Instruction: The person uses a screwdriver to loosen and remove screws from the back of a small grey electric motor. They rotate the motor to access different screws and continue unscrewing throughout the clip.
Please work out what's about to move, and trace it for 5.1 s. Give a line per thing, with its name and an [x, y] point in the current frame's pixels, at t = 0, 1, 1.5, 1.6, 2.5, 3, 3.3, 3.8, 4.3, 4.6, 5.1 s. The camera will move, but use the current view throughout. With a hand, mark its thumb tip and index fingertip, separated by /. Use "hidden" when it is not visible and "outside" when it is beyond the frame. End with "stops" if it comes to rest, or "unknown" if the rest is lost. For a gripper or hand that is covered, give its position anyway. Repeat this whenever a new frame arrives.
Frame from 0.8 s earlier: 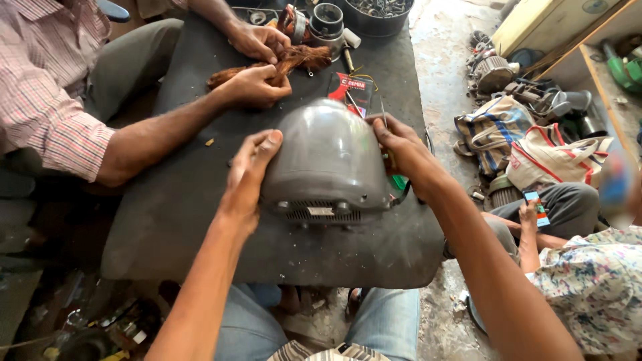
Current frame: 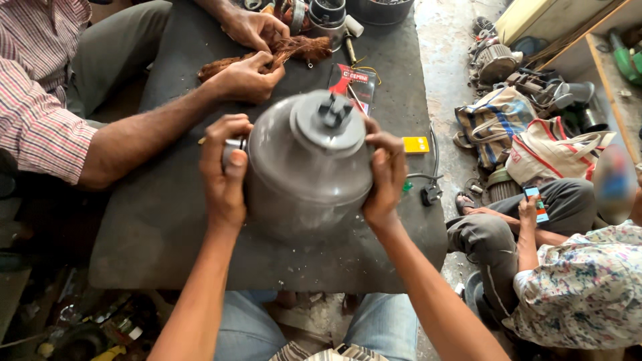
grey electric motor unit: [309, 165] [287, 184] [275, 172] [277, 156] [311, 110] [318, 99] [319, 101] [321, 102] [318, 101] [322, 104] [328, 103]
yellow-handled screwdriver: hidden hidden hidden hidden [387, 157] [381, 155] [373, 150] [383, 135] [385, 131] [395, 132] [400, 135]
left hand: [240, 150]/[246, 127] [213, 159]/[227, 155] [196, 149]/[212, 150] [200, 127]/[212, 128] [360, 82]/[358, 64] [372, 66]/[364, 54] [372, 67]/[365, 53] [368, 62]/[359, 46] [356, 57]/[350, 41] [359, 56]/[352, 37] [371, 60]/[355, 44]
right hand: [382, 149]/[370, 134] [358, 158]/[343, 144] [343, 129]/[327, 132] [341, 115]/[326, 119] [373, 150]/[378, 140] [375, 155]/[381, 130] [369, 148]/[372, 130] [385, 136]/[383, 132] [384, 133]/[386, 130] [390, 129]/[397, 127] [395, 136]/[404, 127]

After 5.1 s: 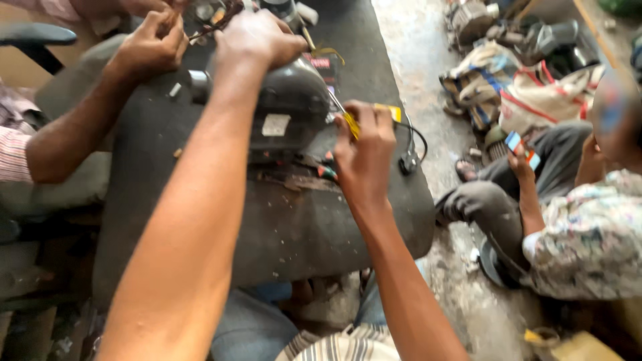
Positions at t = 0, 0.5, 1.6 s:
yellow-handled screwdriver: [347, 117] [354, 132] [346, 119]
right hand: [342, 120]/[349, 109] [348, 133]/[355, 124] [344, 121]/[346, 111]

